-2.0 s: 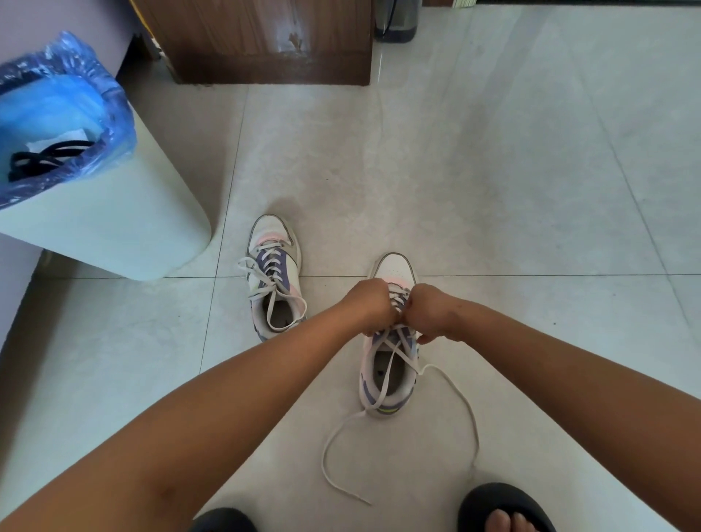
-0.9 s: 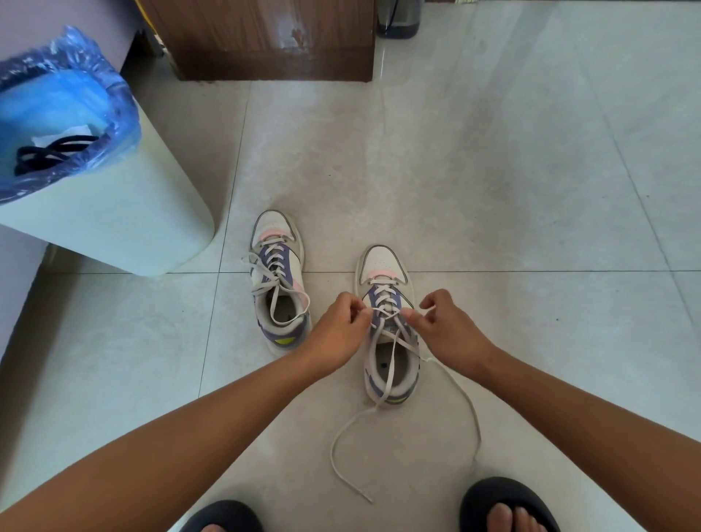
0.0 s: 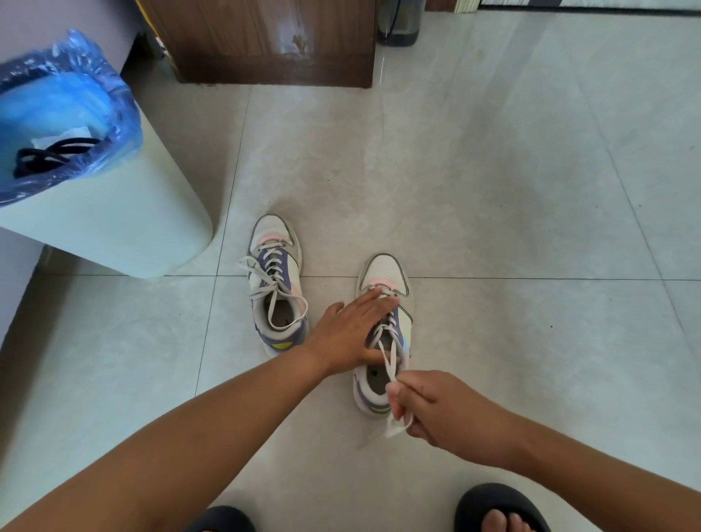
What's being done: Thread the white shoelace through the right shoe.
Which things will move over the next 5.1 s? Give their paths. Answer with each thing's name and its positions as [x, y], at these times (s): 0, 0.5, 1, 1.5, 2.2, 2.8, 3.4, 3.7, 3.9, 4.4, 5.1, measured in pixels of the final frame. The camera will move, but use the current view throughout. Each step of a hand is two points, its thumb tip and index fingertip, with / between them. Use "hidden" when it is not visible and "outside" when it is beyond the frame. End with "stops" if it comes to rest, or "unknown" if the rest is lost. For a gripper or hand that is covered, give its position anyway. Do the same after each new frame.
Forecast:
white shoelace: [391, 360] [383, 299] [382, 293] [383, 311] [379, 306] [375, 319] [381, 296] [381, 304] [383, 298] [386, 299] [382, 307]
left hand: [394, 355]/[396, 296] [385, 274]/[392, 289] [373, 216]/[386, 246] [403, 285]/[397, 296] [348, 279]/[357, 297] [382, 285]/[395, 295] [299, 212]/[299, 226] [330, 249]/[322, 270] [379, 292]/[357, 314] [378, 294]/[373, 304] [359, 287]/[355, 295]
right hand: [383, 385]/[395, 417] [421, 290]/[410, 289] [385, 303]/[375, 312] [383, 288]/[381, 312] [378, 307]/[378, 311] [386, 306]/[381, 304] [400, 307]/[411, 319] [399, 297]/[406, 315] [392, 302]/[394, 312] [400, 300]/[400, 310] [412, 287]/[420, 302]

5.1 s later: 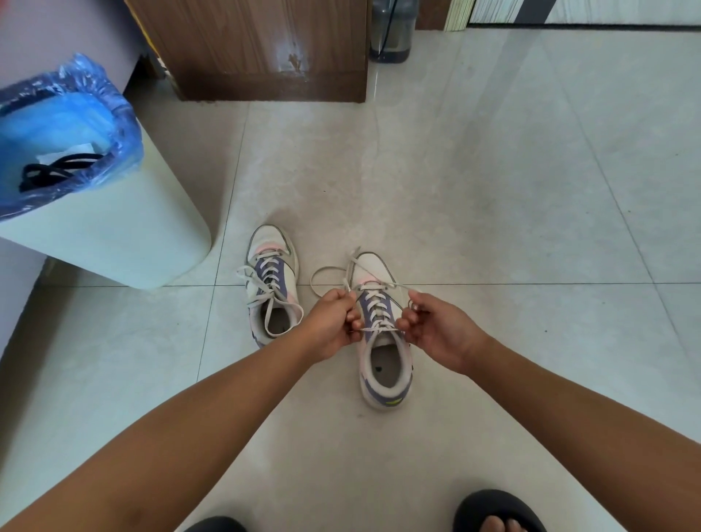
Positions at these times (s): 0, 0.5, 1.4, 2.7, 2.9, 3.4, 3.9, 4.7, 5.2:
white shoelace: [377, 313] [376, 312] [380, 321] [381, 332] [381, 331] [385, 326] [381, 334] [387, 327] [384, 322]
left hand: [355, 294]/[350, 302] [388, 285]/[388, 293] [379, 316]/[388, 309] [335, 308]/[335, 307] [324, 302]/[330, 300] [401, 265]/[391, 256] [370, 329]/[375, 331] [355, 306]/[353, 306] [346, 299]/[340, 298]
right hand: [406, 293]/[414, 307] [372, 304]/[371, 329] [388, 317]/[384, 312] [415, 306]/[411, 327] [423, 321]/[425, 342] [381, 320]/[378, 331] [385, 333]/[380, 323] [407, 327]/[408, 333] [416, 338]/[418, 355]

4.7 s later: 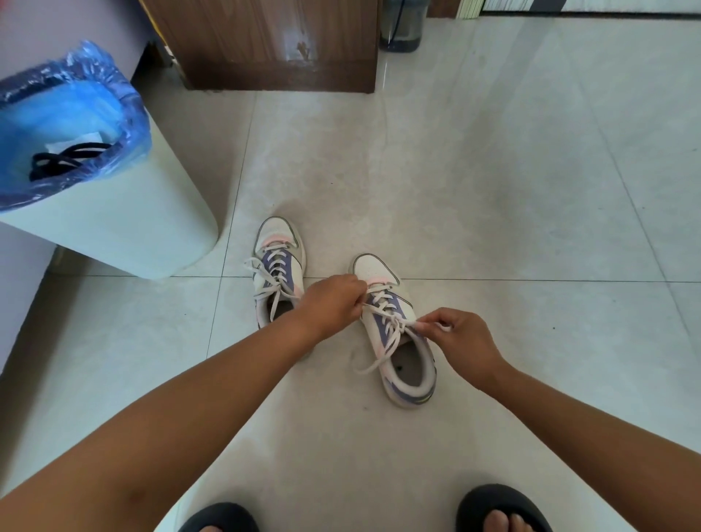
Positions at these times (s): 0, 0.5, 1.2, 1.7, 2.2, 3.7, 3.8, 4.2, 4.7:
white and purple sneaker: [392, 330] [391, 327] [396, 279] stops
white and purple sneaker: [280, 282] [280, 282] [280, 282] [287, 286] [281, 238] [329, 277] [321, 282] [315, 295] [315, 322]
white shoelace: [393, 321] [390, 317] [399, 272] stops
left hand: [361, 300]/[358, 300] [352, 293]/[346, 292] [314, 274]/[303, 244] [281, 289]/[267, 270] [274, 281]/[260, 241] [317, 345]/[308, 314] [318, 354]/[304, 321] [319, 322]/[311, 293] [314, 337]/[297, 327]
right hand: [413, 322]/[414, 328] [422, 333]/[423, 350] [414, 353]/[414, 324] [362, 284]/[357, 244] [278, 265]/[285, 223] unknown

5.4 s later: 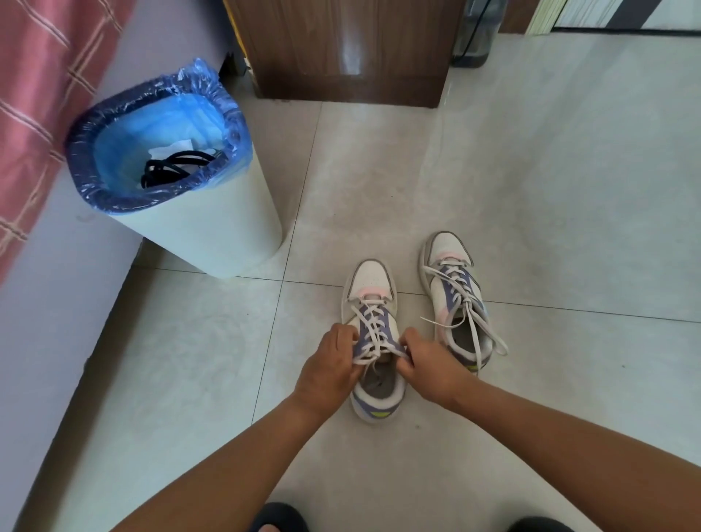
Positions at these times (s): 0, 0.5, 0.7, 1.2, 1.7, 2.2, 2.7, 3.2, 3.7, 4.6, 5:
left hand: [369, 351]/[356, 336] [376, 296]/[379, 290] [368, 296]/[369, 294] [369, 306]/[366, 306] [365, 307]/[366, 306] [367, 306]/[363, 315] [364, 330]/[361, 326] [375, 322]/[377, 325] [352, 312]/[360, 329] [373, 338]/[368, 341] [372, 331]/[367, 337]
right hand: [394, 353]/[402, 348] [384, 298]/[386, 290] [378, 302]/[378, 294] [383, 302]/[385, 302] [387, 309]/[388, 315] [379, 307]/[394, 319] [387, 329]/[387, 336] [384, 320]/[388, 332] [387, 368]/[381, 341] [375, 366]/[384, 359] [395, 342]/[397, 353]

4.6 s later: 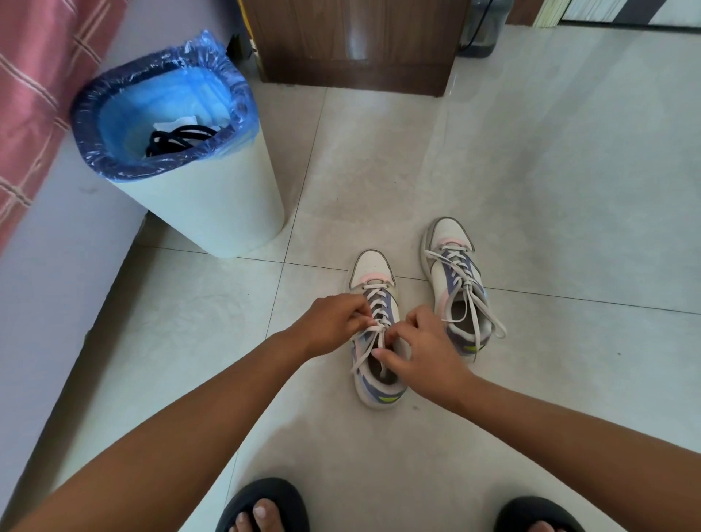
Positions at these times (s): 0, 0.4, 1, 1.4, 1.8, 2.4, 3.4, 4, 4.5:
white and purple sneaker: [457, 287] [457, 287] [457, 287] [457, 287] [459, 292] [461, 293] [468, 302] stops
white and purple sneaker: [377, 329] [382, 326] [384, 330] [386, 325] [396, 318] [400, 314] stops
white shoelace: [461, 282] [461, 282] [461, 282] [461, 282] [463, 284] [461, 284] [470, 290] stops
left hand: [373, 319]/[368, 321] [372, 312]/[368, 317] [380, 366]/[361, 322] [393, 342]/[376, 316] [416, 330]/[382, 293] [464, 299]/[456, 287] [459, 264]/[466, 275] [440, 267]/[450, 274] [391, 415]/[390, 382]
right hand: [375, 345]/[384, 339] [396, 323]/[398, 333] [379, 328]/[382, 315] [394, 352]/[380, 324] [478, 286]/[481, 273] [475, 290]/[466, 282] [495, 283]/[493, 306] [514, 287]/[501, 294] [464, 353]/[458, 322]

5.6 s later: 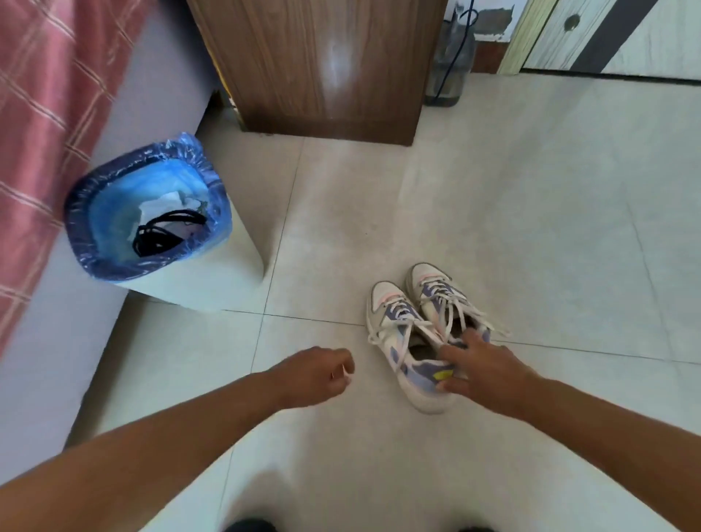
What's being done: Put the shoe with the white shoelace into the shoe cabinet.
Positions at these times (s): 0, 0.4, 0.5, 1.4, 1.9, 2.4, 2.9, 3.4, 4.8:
white and purple sneaker: [449, 313] [632, 312] outside hidden hidden hidden hidden hidden hidden
white and purple sneaker: [405, 343] [547, 384] hidden hidden hidden hidden hidden hidden hidden
white shoelace: [449, 302] [630, 283] outside hidden hidden hidden hidden hidden hidden
left hand: [349, 373]/[352, 364] [302, 200]/[302, 207] unknown
right hand: [435, 383]/[438, 358] [663, 495]/[572, 373] unknown

